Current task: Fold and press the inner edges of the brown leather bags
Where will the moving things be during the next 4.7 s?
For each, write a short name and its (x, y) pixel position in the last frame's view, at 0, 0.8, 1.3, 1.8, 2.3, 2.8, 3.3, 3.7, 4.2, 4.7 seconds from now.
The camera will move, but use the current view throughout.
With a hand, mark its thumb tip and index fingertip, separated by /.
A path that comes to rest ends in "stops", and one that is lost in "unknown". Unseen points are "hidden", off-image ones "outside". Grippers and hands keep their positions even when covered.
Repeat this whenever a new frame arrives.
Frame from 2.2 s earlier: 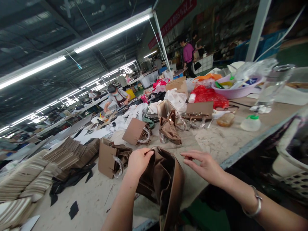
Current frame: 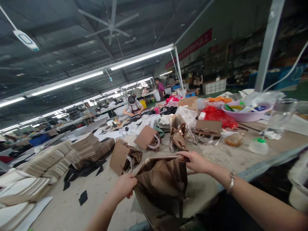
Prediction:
brown leather handbag: (161, 191) (163, 182) (162, 183) (162, 184) (162, 182) (163, 182) (161, 184) (161, 186) (161, 186) (169, 185)
left hand: (134, 179)/(133, 186) (162, 161)/(160, 160) (160, 156)/(158, 159) (160, 157)/(158, 160) (159, 157)/(157, 161) (158, 155)/(157, 159) (154, 156)/(153, 159) (154, 156)/(153, 160) (155, 159)/(154, 163) (158, 158)/(157, 161)
right hand: (189, 161)/(176, 154) (169, 158)/(167, 157) (173, 156)/(171, 156) (167, 156)/(169, 158) (167, 157)/(169, 158) (163, 156)/(166, 159) (164, 159)/(169, 158) (158, 156)/(163, 158) (157, 159)/(162, 158) (167, 160)/(172, 162)

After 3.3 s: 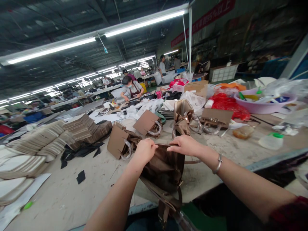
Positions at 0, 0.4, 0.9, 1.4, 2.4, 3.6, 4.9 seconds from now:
brown leather handbag: (163, 176) (163, 178) (164, 179) (173, 178) (176, 172) (180, 178) (179, 181)
left hand: (157, 146)/(155, 149) (156, 146)/(154, 150) (158, 150)/(156, 153) (162, 148)/(159, 152) (164, 162)/(157, 149) (163, 146)/(160, 151) (162, 160)/(167, 148)
right hand: (168, 150)/(172, 149) (161, 146)/(166, 148) (161, 149)/(166, 149) (172, 151)/(176, 153) (168, 146)/(172, 148) (173, 151)/(176, 150) (168, 144)/(169, 146)

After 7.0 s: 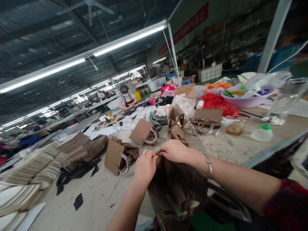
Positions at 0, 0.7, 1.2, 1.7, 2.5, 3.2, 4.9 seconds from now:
brown leather handbag: (177, 194) (175, 198) (175, 199) (176, 200) (174, 205) (176, 203) (154, 194)
left hand: (155, 156)/(155, 159) (154, 161)/(151, 163) (155, 161)/(153, 162) (154, 161)/(152, 163) (150, 163)/(150, 165) (158, 160)/(154, 154) (139, 213)/(128, 191)
right hand: (161, 153)/(163, 154) (161, 153)/(164, 154) (158, 157)/(159, 156) (157, 156)/(159, 155) (159, 165)/(155, 159) (158, 148)/(157, 155) (178, 216)/(175, 190)

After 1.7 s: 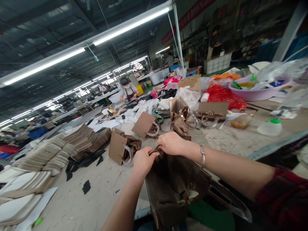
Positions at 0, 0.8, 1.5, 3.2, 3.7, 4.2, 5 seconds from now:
brown leather handbag: (177, 187) (175, 192) (177, 190) (156, 182) (159, 179) (156, 181) (159, 180)
left hand: (156, 152)/(154, 153) (152, 153)/(152, 155) (160, 151)/(156, 145) (141, 198)/(131, 179) (144, 183)/(143, 172) (142, 181)/(142, 171) (143, 177)/(143, 172)
right hand: (159, 146)/(161, 146) (161, 155)/(157, 149) (160, 139)/(159, 146) (179, 201)/(176, 178) (180, 206)/(176, 208) (150, 185)/(154, 176) (151, 155)/(155, 154)

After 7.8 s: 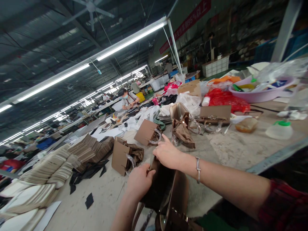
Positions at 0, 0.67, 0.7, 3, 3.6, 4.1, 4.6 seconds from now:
brown leather handbag: (167, 194) (169, 192) (169, 192) (170, 196) (173, 192) (168, 184) (170, 184)
left hand: (154, 170)/(151, 172) (155, 161)/(154, 167) (155, 161)/(154, 167) (136, 183)/(137, 192) (164, 175)/(167, 166) (173, 166)/(176, 162) (168, 166)/(166, 168)
right hand: (159, 156)/(159, 158) (162, 153)/(157, 149) (162, 153)/(158, 150) (209, 180)/(199, 173) (186, 172)/(180, 158) (180, 166)/(177, 162) (179, 163)/(177, 163)

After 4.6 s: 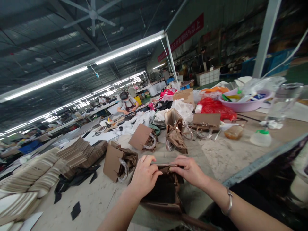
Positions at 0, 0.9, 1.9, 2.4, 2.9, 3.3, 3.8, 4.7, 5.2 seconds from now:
brown leather handbag: (161, 189) (160, 190) (159, 192) (159, 194) (159, 194) (158, 196) (160, 198) (171, 203) (167, 204)
left hand: (160, 171)/(158, 173) (155, 166)/(153, 170) (154, 168)/(152, 171) (151, 166)/(150, 169) (150, 167)/(149, 171) (150, 166)/(149, 169) (148, 169)/(147, 171) (156, 167)/(154, 168) (141, 178)/(147, 166)
right hand: (171, 168)/(169, 168) (167, 173)/(165, 164) (161, 167)/(167, 170) (160, 176)/(165, 168) (161, 175)/(165, 167) (157, 174)/(159, 165) (161, 170)/(169, 174) (161, 170)/(169, 174) (168, 173)/(175, 178)

